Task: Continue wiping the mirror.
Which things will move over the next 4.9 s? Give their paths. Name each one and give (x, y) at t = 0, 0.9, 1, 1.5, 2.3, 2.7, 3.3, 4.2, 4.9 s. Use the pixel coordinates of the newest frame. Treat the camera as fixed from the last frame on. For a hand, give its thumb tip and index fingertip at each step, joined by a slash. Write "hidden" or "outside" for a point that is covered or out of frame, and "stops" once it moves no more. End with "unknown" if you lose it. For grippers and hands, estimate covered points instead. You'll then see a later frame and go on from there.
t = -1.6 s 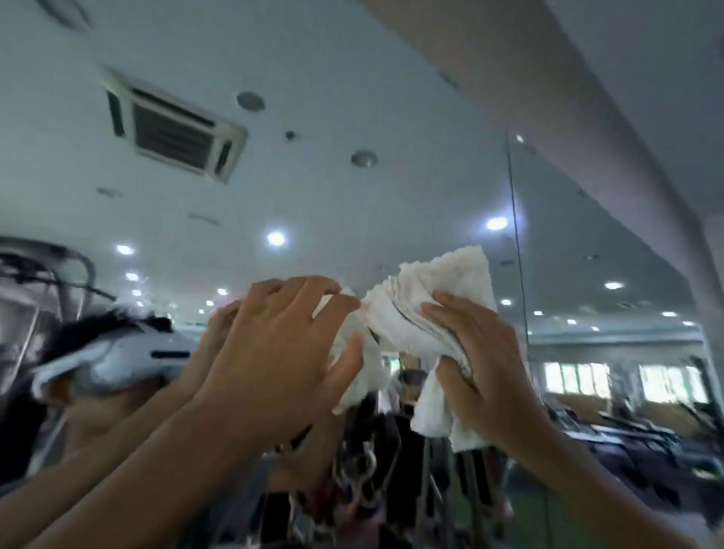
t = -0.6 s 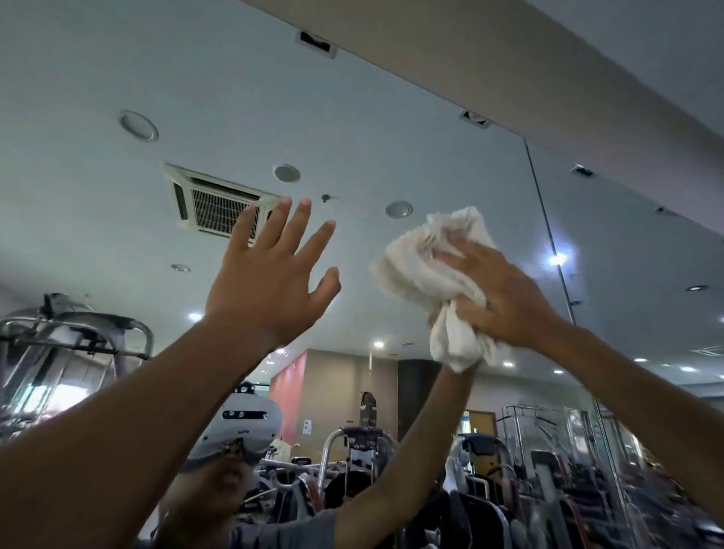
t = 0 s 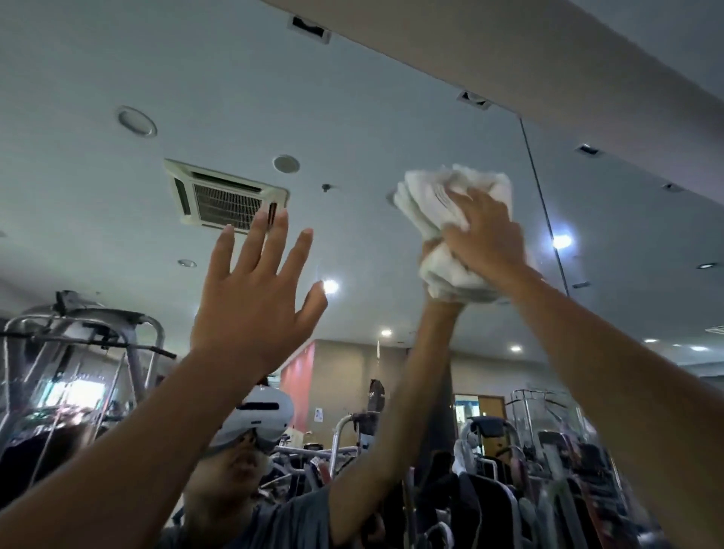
white towel: (458, 224) (410, 343) (444, 324) (444, 428) (475, 317) (454, 378) (415, 367) (428, 344) (414, 506)
left hand: (316, 282)/(297, 229) (293, 336)/(278, 274) (291, 339)/(276, 277) (273, 374)/(255, 309) (265, 409)/(248, 336) (264, 410)/(246, 337) (265, 416)/(247, 341) stops
right hand: (448, 219)/(451, 185) (408, 387)/(373, 334) (448, 351)/(420, 292) (449, 474)/(407, 415) (444, 312)/(458, 272) (447, 416)/(429, 349) (421, 413)/(385, 349) (381, 354)/(396, 298) outside/(371, 464)

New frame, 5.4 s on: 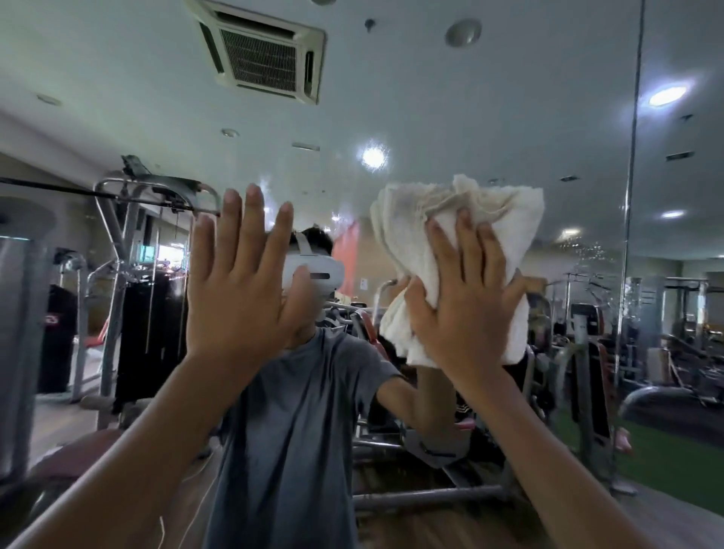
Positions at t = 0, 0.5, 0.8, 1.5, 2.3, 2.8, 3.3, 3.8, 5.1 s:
white towel: (455, 260) (463, 301) (413, 422) (438, 465) (461, 470) (477, 468) (489, 518) outside (438, 502)
left hand: (300, 260)/(276, 198) (287, 389)/(268, 331) (284, 396)/(267, 338) (271, 492)/(250, 438) (266, 495)/(250, 440) (262, 525)/(251, 471) (261, 529)/(249, 475) (257, 531)/(246, 476) (253, 532)/(246, 481)
right hand: (413, 267)/(439, 216) (417, 308)/(444, 255) (391, 471)/(384, 411) (412, 507)/(408, 449) (426, 476)/(445, 432) (456, 487)/(479, 444) (463, 544)/(480, 497) outside (401, 520)/(426, 470)

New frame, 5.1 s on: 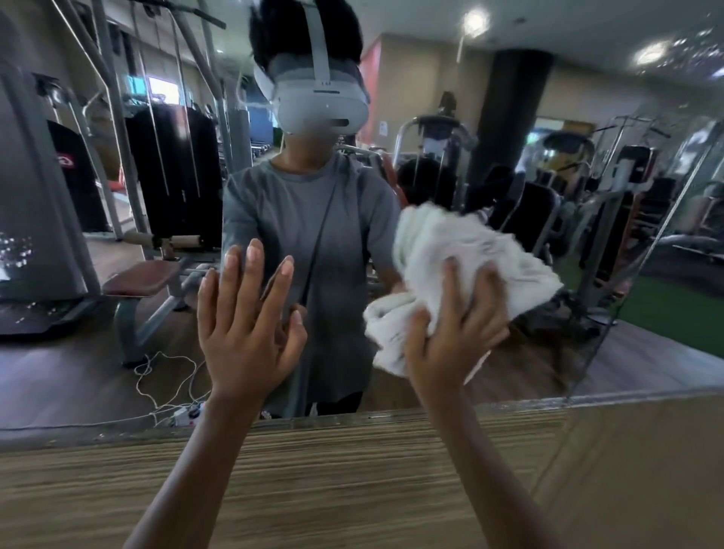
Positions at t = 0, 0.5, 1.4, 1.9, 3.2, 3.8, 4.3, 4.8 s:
white towel: (464, 283) (478, 276) (572, 148) (539, 114) outside (502, 5) outside outside
left hand: (290, 301)/(278, 258) (289, 300)/(278, 258) (325, 173)/(298, 102) (325, 178)/(298, 109) (347, 12)/outside (349, 1)/outside outside outside
right hand: (426, 296)/(455, 257) (453, 281)/(490, 251) (545, 172)/(557, 111) (522, 157)/(514, 84) outside (461, 59)/outside outside outside

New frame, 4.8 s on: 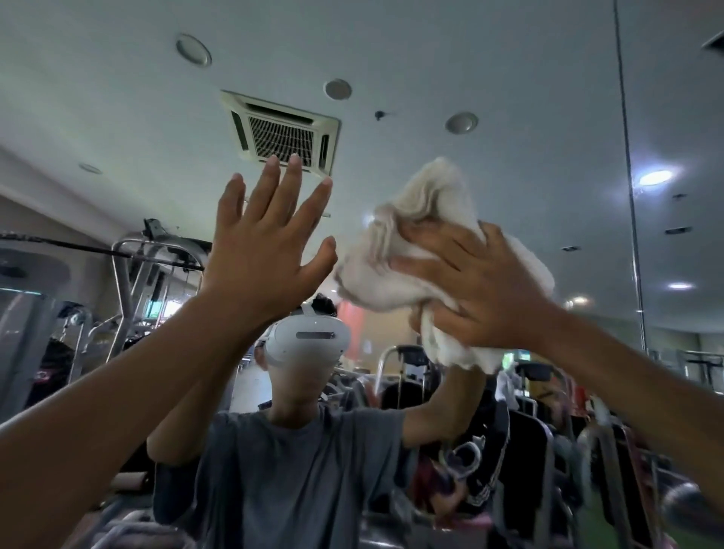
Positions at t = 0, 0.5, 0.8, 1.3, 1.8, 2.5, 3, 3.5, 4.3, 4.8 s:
white towel: (439, 263) (422, 201) (495, 96) (489, 74) (461, 79) (361, 71) (345, 89) (313, 140) (224, 296) (201, 393)
left hand: (328, 238)/(319, 178) (321, 182)/(309, 145) (318, 168)/(304, 99) (317, 169)/(301, 108) (274, 190)/(264, 130) (183, 205)/(175, 143) (164, 188)/(132, 126) (140, 245)/(122, 172) (106, 286)/(96, 220) (112, 352)/(90, 274)
right hand: (423, 296)/(395, 249) (409, 235)/(377, 189) (463, 78)/(481, 48) (457, 55)/(473, 24) (445, 63)/(457, 27) (322, 53)/(337, 18) (306, 72)/(326, 35) (281, 130)/(300, 88) (189, 340)/(181, 284) (157, 451)/(156, 383)

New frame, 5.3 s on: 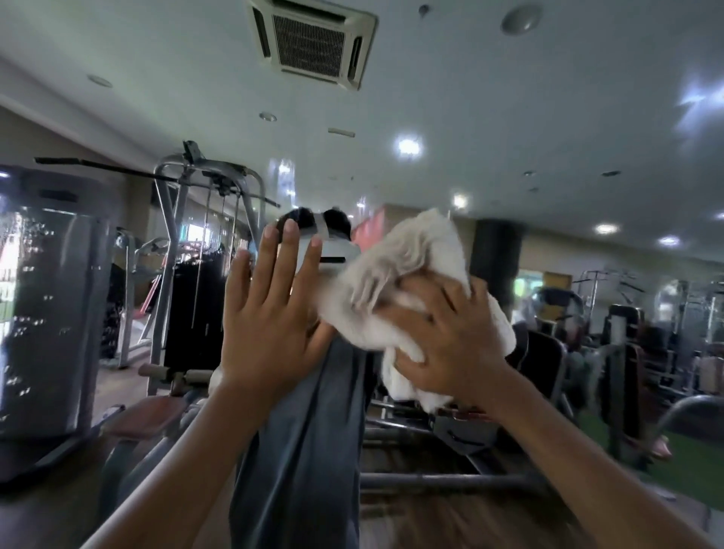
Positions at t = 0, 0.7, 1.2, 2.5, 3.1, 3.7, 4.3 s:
white towel: (413, 300) (477, 307) (472, 376) (389, 435) (393, 496) (376, 547) outside
left hand: (331, 297)/(309, 234) (313, 349)/(300, 293) (308, 395)/(299, 342) (288, 459)/(281, 404) (283, 482)/(275, 431) (273, 503)/(266, 450) (276, 505)/(266, 452)
right hand: (392, 337)/(379, 292) (454, 324)/(462, 279) (443, 394)/(456, 348) (347, 454)/(360, 409) (353, 514)/(371, 472) outside/(348, 537) outside

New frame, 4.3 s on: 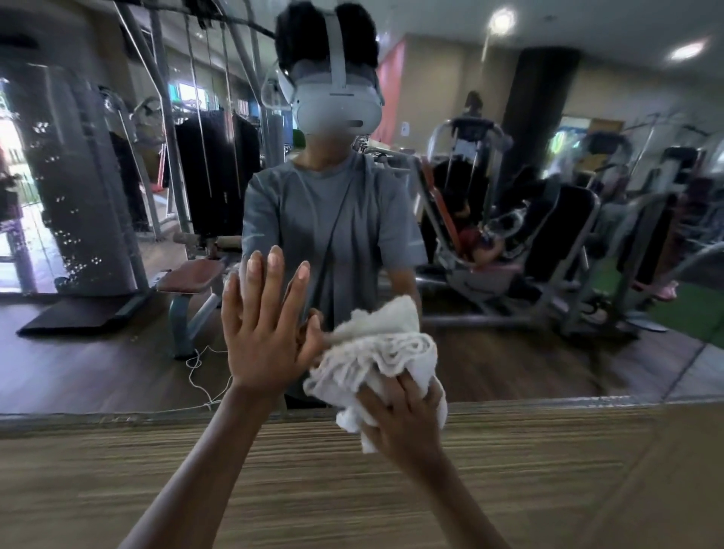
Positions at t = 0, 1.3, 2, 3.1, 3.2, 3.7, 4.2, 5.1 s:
white towel: (379, 371) (509, 201) (447, 69) outside (402, 42) outside outside outside
left hand: (310, 305)/(294, 261) (294, 278)/(292, 242) (300, 185)/(271, 117) (298, 184)/(273, 118) (296, 186)/(273, 120) (294, 194)/(273, 130) outside outside
right hand: (357, 400)/(360, 372) (474, 215)/(494, 167) (388, 99)/(406, 22) outside (357, 98)/(344, 7) outside outside outside

